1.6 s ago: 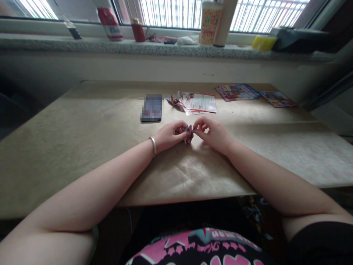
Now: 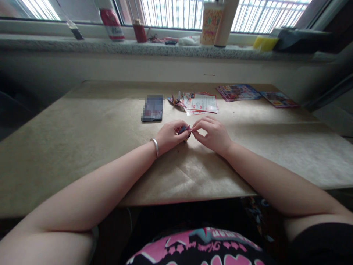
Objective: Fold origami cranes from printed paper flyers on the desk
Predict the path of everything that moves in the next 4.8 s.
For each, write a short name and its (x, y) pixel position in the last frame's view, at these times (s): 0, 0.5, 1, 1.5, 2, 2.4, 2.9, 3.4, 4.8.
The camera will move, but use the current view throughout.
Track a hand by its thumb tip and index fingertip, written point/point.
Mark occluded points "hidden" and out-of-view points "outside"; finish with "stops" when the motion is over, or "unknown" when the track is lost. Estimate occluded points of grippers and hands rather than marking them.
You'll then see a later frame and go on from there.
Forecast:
colorful origami crane: (185, 132) (185, 129) (185, 130) (185, 130) (182, 128) (186, 130) (190, 127) (191, 131) (190, 125)
left hand: (191, 132)/(187, 135) (193, 130)/(189, 134) (192, 128)/(188, 133) (192, 128)/(187, 133) (188, 130)/(187, 131) (193, 129)/(189, 129) (190, 129)/(187, 118) (190, 130)/(189, 128) (187, 127)/(189, 127)
right hand: (194, 131)/(193, 134) (194, 130)/(194, 133) (194, 132)/(194, 134) (191, 132)/(194, 133) (190, 133)/(191, 134) (189, 133)/(191, 132) (192, 130)/(194, 132) (193, 126)/(193, 131) (187, 122)/(192, 125)

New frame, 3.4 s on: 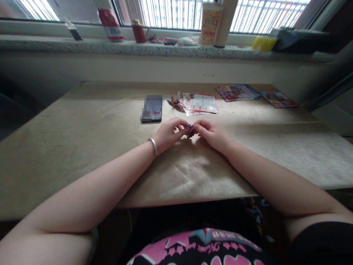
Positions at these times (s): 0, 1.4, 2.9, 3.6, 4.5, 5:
colorful origami crane: (190, 131) (189, 125) (189, 121) stops
left hand: (189, 130)/(189, 129) (187, 127)/(188, 127) (186, 121)/(182, 124) (190, 122)/(187, 124) (188, 118)/(184, 121) (188, 121)/(187, 124)
right hand: (193, 127)/(192, 131) (187, 123)/(192, 125) (189, 122)/(191, 125) (188, 123)/(188, 121) (192, 118)/(191, 118) (190, 119)/(189, 119)

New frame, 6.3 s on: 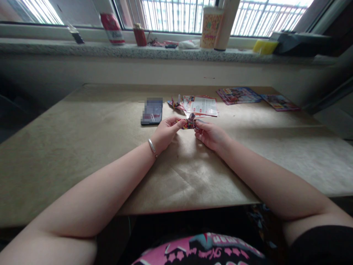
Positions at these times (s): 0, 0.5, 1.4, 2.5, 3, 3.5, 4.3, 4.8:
colorful origami crane: (190, 123) (191, 123) (190, 121) (192, 120) (192, 121) (194, 118) (191, 113) (192, 114)
left hand: (189, 121)/(187, 124) (190, 121)/(188, 124) (187, 118)/(186, 123) (188, 120)/(190, 125) (187, 121)/(190, 123) (186, 121)/(186, 124) (181, 118)/(183, 116) (188, 122)/(189, 120)
right hand: (192, 123)/(194, 121) (193, 123)/(194, 121) (193, 118)/(193, 120) (194, 115)/(193, 120) (194, 115)/(192, 118) (201, 116)/(198, 119) (204, 113)/(203, 118) (201, 115)/(201, 112)

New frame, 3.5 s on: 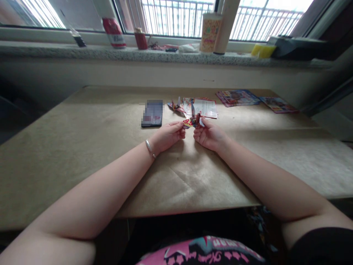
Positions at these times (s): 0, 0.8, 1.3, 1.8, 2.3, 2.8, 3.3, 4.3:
colorful origami crane: (194, 121) (191, 115) (192, 116) (192, 121) (190, 131) (189, 131) (191, 127) (197, 128)
left hand: (186, 123)/(185, 126) (181, 120)/(182, 119) (188, 124)/(189, 122) (190, 128)/(186, 122) (188, 126)/(185, 128) (189, 126)/(185, 127) (193, 130)/(188, 138) (194, 131)/(194, 133)
right hand: (201, 118)/(198, 121) (204, 115)/(203, 120) (200, 117)/(201, 115) (195, 123)/(197, 119) (192, 125)/(195, 127) (191, 126)/(192, 125) (197, 119)/(197, 125) (195, 125)/(195, 121)

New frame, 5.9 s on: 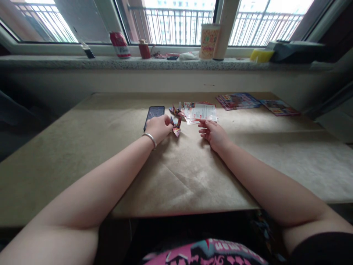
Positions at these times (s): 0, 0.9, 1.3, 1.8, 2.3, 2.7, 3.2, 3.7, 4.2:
colorful origami crane: (176, 126) (177, 113) stops
red-bordered printed flyer sheet: (201, 112) (201, 112) (201, 112) (201, 112) (201, 112) (202, 112) (206, 112) (199, 124) (195, 135)
left hand: (171, 125)/(170, 125) (173, 113)/(171, 110) (189, 151)/(188, 139) (187, 148)/(187, 139) (186, 147)/(187, 138) (185, 146)/(187, 139) (185, 147)/(187, 139) (185, 146)/(186, 133) (186, 144)/(187, 133)
right hand: (204, 122)/(201, 122) (202, 122)/(200, 121) (199, 125)/(198, 123) (205, 125)/(203, 118) (212, 120)/(211, 121) (215, 119)/(216, 122) (212, 122)/(215, 122) (201, 138)/(197, 138) (195, 156)/(190, 153)

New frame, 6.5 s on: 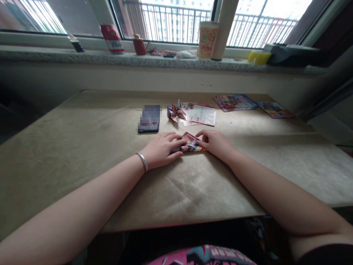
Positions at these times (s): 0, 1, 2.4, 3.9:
right hand: (196, 142)/(196, 139) (196, 147)/(193, 146) (193, 148)/(188, 144) (190, 157)/(187, 150)

